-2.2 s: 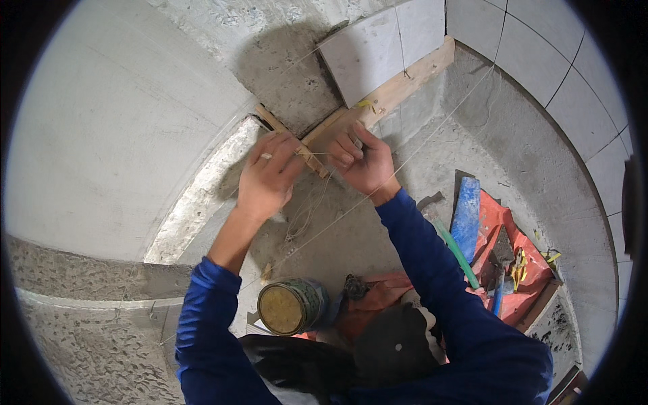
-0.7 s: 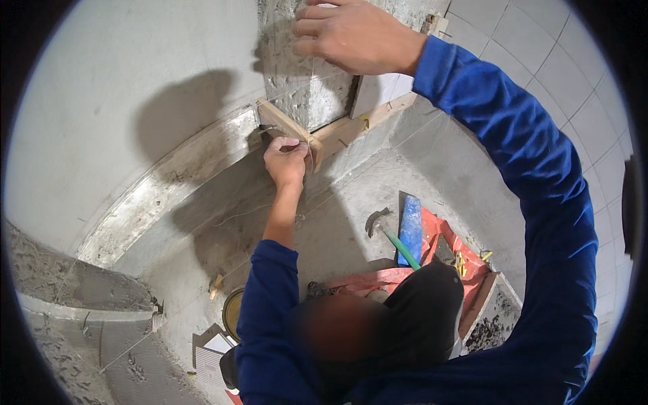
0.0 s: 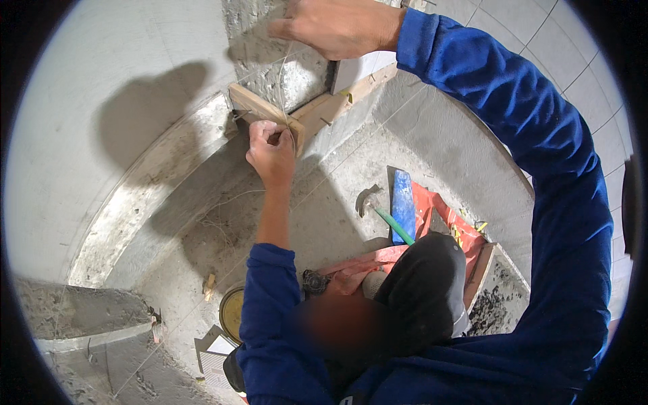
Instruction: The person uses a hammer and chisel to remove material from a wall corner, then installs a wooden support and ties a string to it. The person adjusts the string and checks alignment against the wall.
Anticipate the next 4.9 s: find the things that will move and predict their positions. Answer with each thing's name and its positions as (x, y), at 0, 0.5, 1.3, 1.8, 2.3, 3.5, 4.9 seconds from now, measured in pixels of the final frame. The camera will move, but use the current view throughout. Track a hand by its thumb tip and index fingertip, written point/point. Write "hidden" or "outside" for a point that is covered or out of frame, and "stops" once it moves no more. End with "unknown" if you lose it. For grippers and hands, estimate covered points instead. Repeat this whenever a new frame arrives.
thin white string: (287, 124) (288, 125) (298, 124) (307, 127) (308, 130) (306, 122) (277, 140)
left hand: (285, 131)/(275, 126) (287, 130)/(271, 129) (292, 127)/(282, 131) (296, 127)/(286, 132) (296, 127)/(286, 131) (299, 124)/(291, 126) (268, 137)/(266, 135)
right hand: (303, 39)/(297, 30) (321, 36)/(306, 26) (302, 46)/(283, 39) (300, 124)/(312, 114) (295, 126)/(307, 123) (306, 119)/(313, 116) (387, 235)/(387, 218)

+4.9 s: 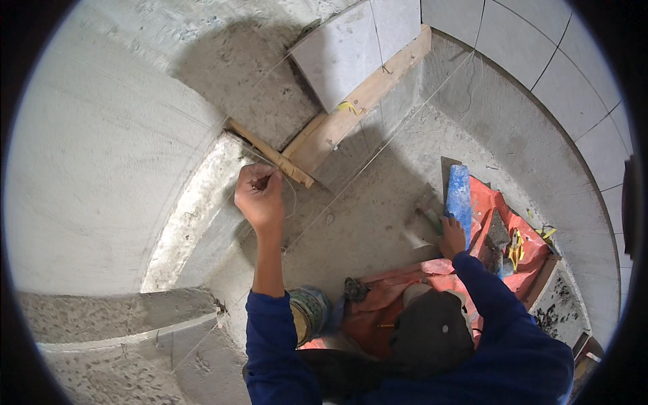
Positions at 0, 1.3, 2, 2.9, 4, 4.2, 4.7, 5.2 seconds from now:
left hand: (274, 172)/(270, 172) (270, 177)/(263, 172) (278, 168)/(272, 165) (166, 186)/(153, 173) (339, 311)/(342, 284) (339, 306)/(340, 277) (338, 325)/(331, 312) outside
right hand: (442, 237)/(443, 219) (429, 237)/(434, 221) (429, 237)/(435, 221) (423, 237)/(433, 220) (428, 236)/(436, 218) stops

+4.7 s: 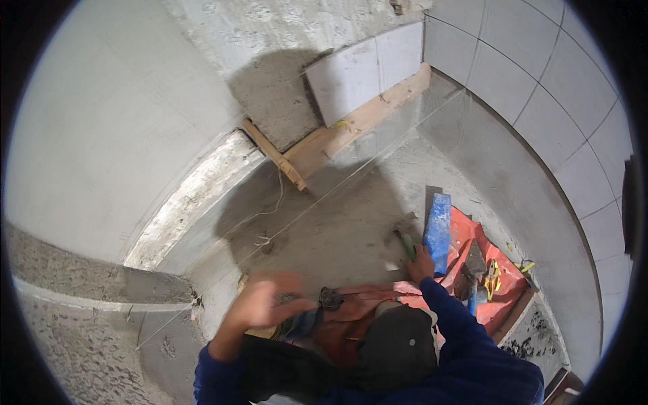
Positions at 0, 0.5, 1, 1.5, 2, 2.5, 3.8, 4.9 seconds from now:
left hand: (307, 311)/(303, 299) outside outside outside outside outside (276, 169)/(271, 165) (287, 166)/(280, 160)

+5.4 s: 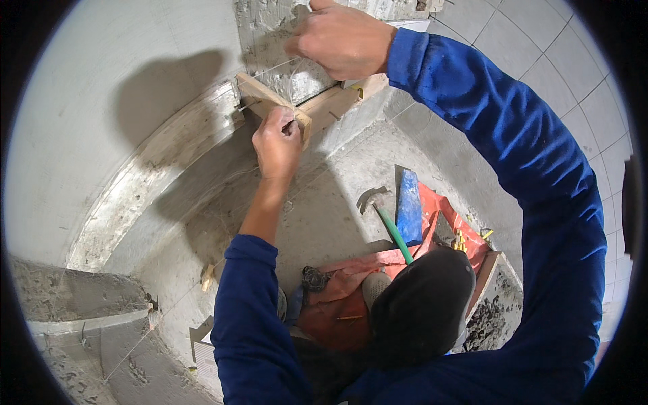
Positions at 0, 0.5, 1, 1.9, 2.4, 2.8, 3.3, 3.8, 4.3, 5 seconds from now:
thin white string: (295, 111) (294, 119) (291, 119) (296, 106) (294, 119) (287, 127) stops
left hand: (292, 120)/(288, 114) (293, 120)/(283, 111) (289, 122)/(276, 113) (291, 114)/(292, 109) (292, 117)/(285, 110) (281, 129)/(275, 119) stops
right hand: (322, 59)/(323, 52) (316, 57)/(319, 54) (312, 52)/(309, 50) (390, 212)/(385, 205) (380, 247)/(375, 243) (371, 255)/(366, 250) (373, 255)/(368, 250) (368, 259)/(363, 254) (370, 262)/(367, 257) (373, 258)/(369, 254)

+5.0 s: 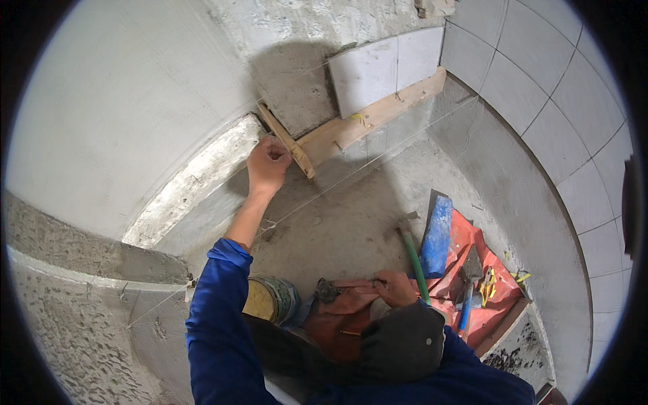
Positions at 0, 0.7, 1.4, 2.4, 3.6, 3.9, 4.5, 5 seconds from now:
metal nail: (373, 280) (375, 280) (444, 230) hidden hidden hidden hidden hidden
left hand: (288, 156)/(283, 150) (287, 154)/(283, 138) (299, 149)/(298, 143) (174, 102)/(157, 82) (177, 106)/(157, 84) (177, 106)/(156, 85) (182, 108)/(162, 83) unknown
right hand: (376, 283)/(375, 279) (378, 281)/(378, 279) (441, 240)/(436, 234) (282, 168)/(280, 152) (235, 181)/(219, 157) (240, 173)/(220, 149) (250, 133)/(288, 67) (254, 135)/(285, 68)

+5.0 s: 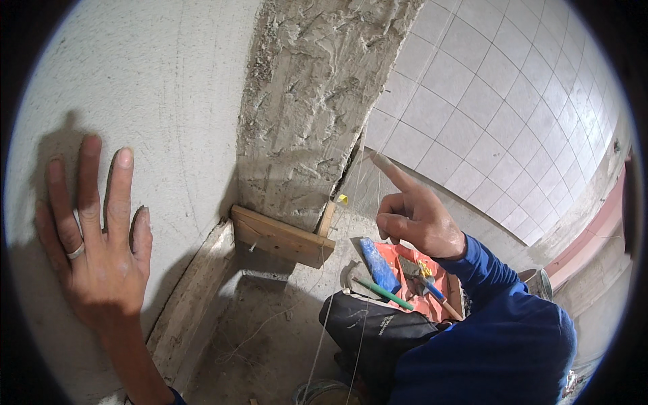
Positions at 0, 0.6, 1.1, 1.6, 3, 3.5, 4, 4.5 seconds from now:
right hand: (386, 223)/(380, 159) (399, 224)/(401, 171) (425, 206)/(427, 166) (425, 208)/(427, 167) (402, 274)/(394, 269) (394, 266)/(386, 259) (413, 178)/(397, 151) (400, 162)/(386, 142)

